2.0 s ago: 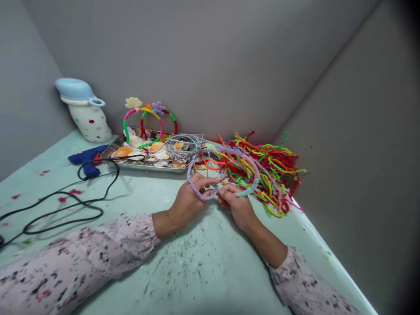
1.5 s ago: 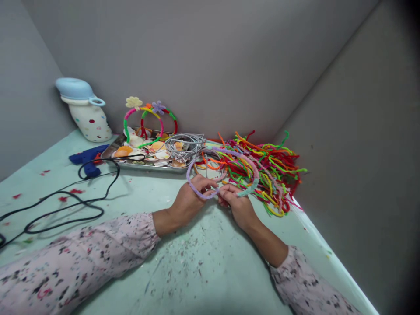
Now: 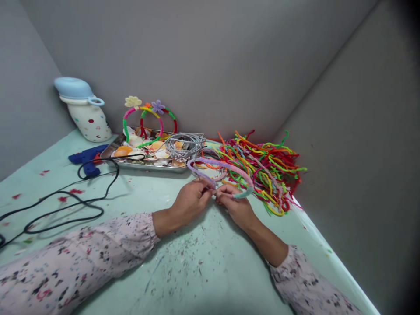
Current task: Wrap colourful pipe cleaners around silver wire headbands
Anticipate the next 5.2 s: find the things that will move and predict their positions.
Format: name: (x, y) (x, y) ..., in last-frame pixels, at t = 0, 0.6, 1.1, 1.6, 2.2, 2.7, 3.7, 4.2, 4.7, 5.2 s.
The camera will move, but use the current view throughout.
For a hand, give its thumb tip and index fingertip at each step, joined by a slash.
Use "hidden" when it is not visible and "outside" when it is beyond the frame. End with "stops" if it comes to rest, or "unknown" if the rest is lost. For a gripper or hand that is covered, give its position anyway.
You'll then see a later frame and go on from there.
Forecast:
wire headband with pastel wrapping: (228, 166) (224, 174) (223, 175) (222, 177) (222, 182) (240, 156) (239, 158) (232, 164) (228, 175) (223, 179)
lavender pipe cleaner: (189, 166) (186, 168) (185, 168) (186, 168) (187, 167) (213, 161) (212, 161) (213, 162) (209, 162) (212, 159)
left hand: (212, 191)/(215, 195) (210, 191)/(211, 198) (211, 191)/(210, 199) (212, 189)/(214, 194) (212, 188)/(213, 197) (212, 190)/(219, 175) (215, 191)/(214, 194) (214, 193)/(214, 198) (213, 194)/(210, 199) (211, 193)/(208, 198)
right hand: (217, 195)/(218, 198) (215, 194)/(216, 200) (216, 196)/(217, 201) (216, 194)/(217, 200) (216, 194)/(216, 199) (223, 186)/(223, 192) (224, 191)/(224, 196) (220, 195)/(221, 200) stops

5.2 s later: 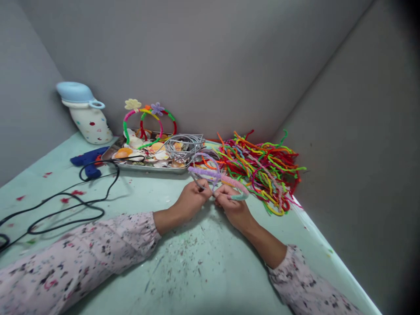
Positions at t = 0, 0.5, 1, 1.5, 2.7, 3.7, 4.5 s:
wire headband with pastel wrapping: (222, 179) (221, 180) (220, 180) (217, 183) (215, 183) (218, 180) (226, 172)
lavender pipe cleaner: (210, 158) (211, 157) (211, 159) (213, 156) (214, 155) (221, 155) (222, 157)
left hand: (210, 192)/(207, 197) (209, 192)/(208, 197) (210, 191)/(207, 197) (209, 192)/(205, 197) (209, 190)/(204, 198) (212, 187)/(206, 197) (209, 189)/(216, 189)

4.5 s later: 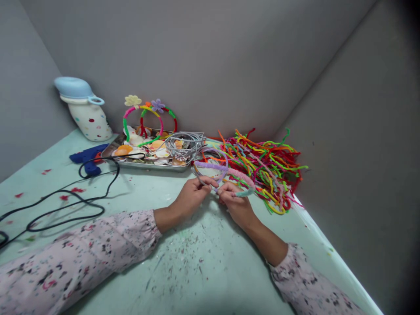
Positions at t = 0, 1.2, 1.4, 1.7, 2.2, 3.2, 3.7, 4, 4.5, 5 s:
wire headband with pastel wrapping: (228, 171) (226, 181) (226, 180) (226, 180) (226, 178) (226, 179) (220, 179) (217, 184) (217, 180) (212, 186)
lavender pipe cleaner: (223, 155) (221, 162) (216, 164) (214, 167) (210, 176) (213, 177) (215, 188) (216, 192) stops
left hand: (211, 188)/(217, 188) (215, 186)/(219, 187) (214, 186)/(217, 188) (215, 186)/(219, 189) (215, 188)/(215, 191) (214, 189)/(214, 196) (214, 187)/(214, 194) (213, 190)/(213, 196) (213, 187)/(214, 194) (215, 187)/(217, 196)

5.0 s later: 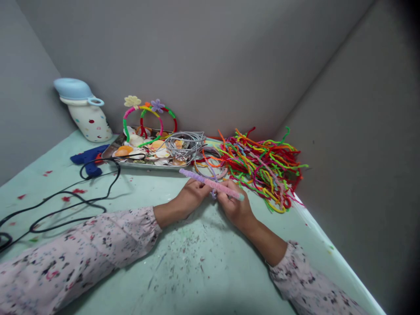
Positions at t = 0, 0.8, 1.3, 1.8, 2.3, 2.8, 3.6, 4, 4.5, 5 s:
wire headband with pastel wrapping: (213, 184) (265, 153) (282, 155) (262, 143) (246, 148) (236, 159) (239, 159) (239, 157) (240, 157) (236, 159)
lavender pipe cleaner: (214, 192) (228, 188) (219, 180) (203, 174) (197, 240) (187, 233) (190, 234) (192, 235) (193, 235) (203, 244)
left hand: (215, 185)/(217, 194) (221, 196)/(221, 197) (226, 207)/(237, 196) (213, 189)/(219, 168) (214, 185)/(219, 178) (211, 187)/(217, 185) (215, 188)/(220, 186) stops
right hand: (220, 193)/(217, 193) (234, 177)/(235, 180) (243, 170)/(243, 173) (232, 177)/(234, 180) (225, 182)/(223, 185) (220, 184)/(219, 190) (222, 185)/(222, 190) (221, 185)/(222, 191) (221, 185)/(223, 192) (221, 185)/(219, 191)

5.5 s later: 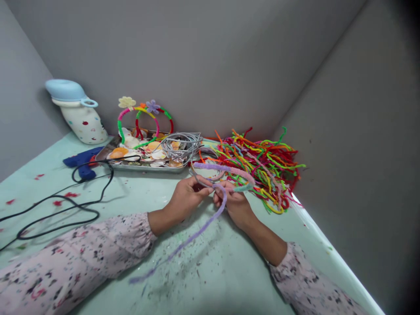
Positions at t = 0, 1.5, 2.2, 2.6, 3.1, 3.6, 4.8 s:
wire headband with pastel wrapping: (227, 169) (213, 182) (213, 186) (211, 178) (217, 173) (210, 176) (211, 172)
lavender pipe cleaner: (190, 239) (167, 193) (173, 195) (168, 192) (173, 187) (169, 184) (178, 156)
left hand: (214, 189)/(213, 188) (208, 188)/(207, 199) (207, 193)/(205, 199) (206, 190)/(201, 198) (210, 186)/(204, 197) (207, 187)/(202, 198) (211, 187)/(202, 198)
right hand: (216, 187)/(215, 193) (215, 191)/(212, 204) (217, 193)/(214, 203) (215, 192)/(212, 203) (215, 190)/(213, 198) (214, 192)/(212, 200) (214, 193)/(212, 203)

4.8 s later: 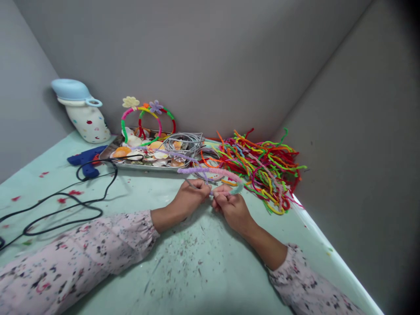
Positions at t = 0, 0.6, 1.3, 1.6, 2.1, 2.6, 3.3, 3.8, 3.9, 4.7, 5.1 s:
wire headband with pastel wrapping: (213, 171) (224, 159) (223, 160) (224, 160) (226, 161) (225, 161) (224, 165) (221, 168) (221, 169) (219, 177) (218, 179)
lavender pipe cleaner: (180, 156) (191, 140) (190, 153) (189, 150) (191, 151) (189, 154) (192, 160) (188, 160) (190, 158) stops
left hand: (213, 187)/(204, 198) (212, 184)/(210, 190) (213, 190)/(214, 186) (213, 189)/(215, 186) (214, 188)/(215, 185) (213, 188)/(215, 185) (214, 187)/(215, 185) (212, 186)/(213, 185) (213, 186)/(214, 185) (214, 186)/(214, 192) (212, 187)/(211, 194)
right hand: (216, 193)/(213, 202) (219, 187)/(218, 194) (219, 188)/(218, 196) (220, 188)/(218, 194) (220, 186)/(219, 195) (219, 186)/(219, 195) (220, 185)/(219, 198) (218, 185)/(217, 194) (218, 186)/(217, 194) (220, 187)/(218, 201) (219, 187)/(218, 193)

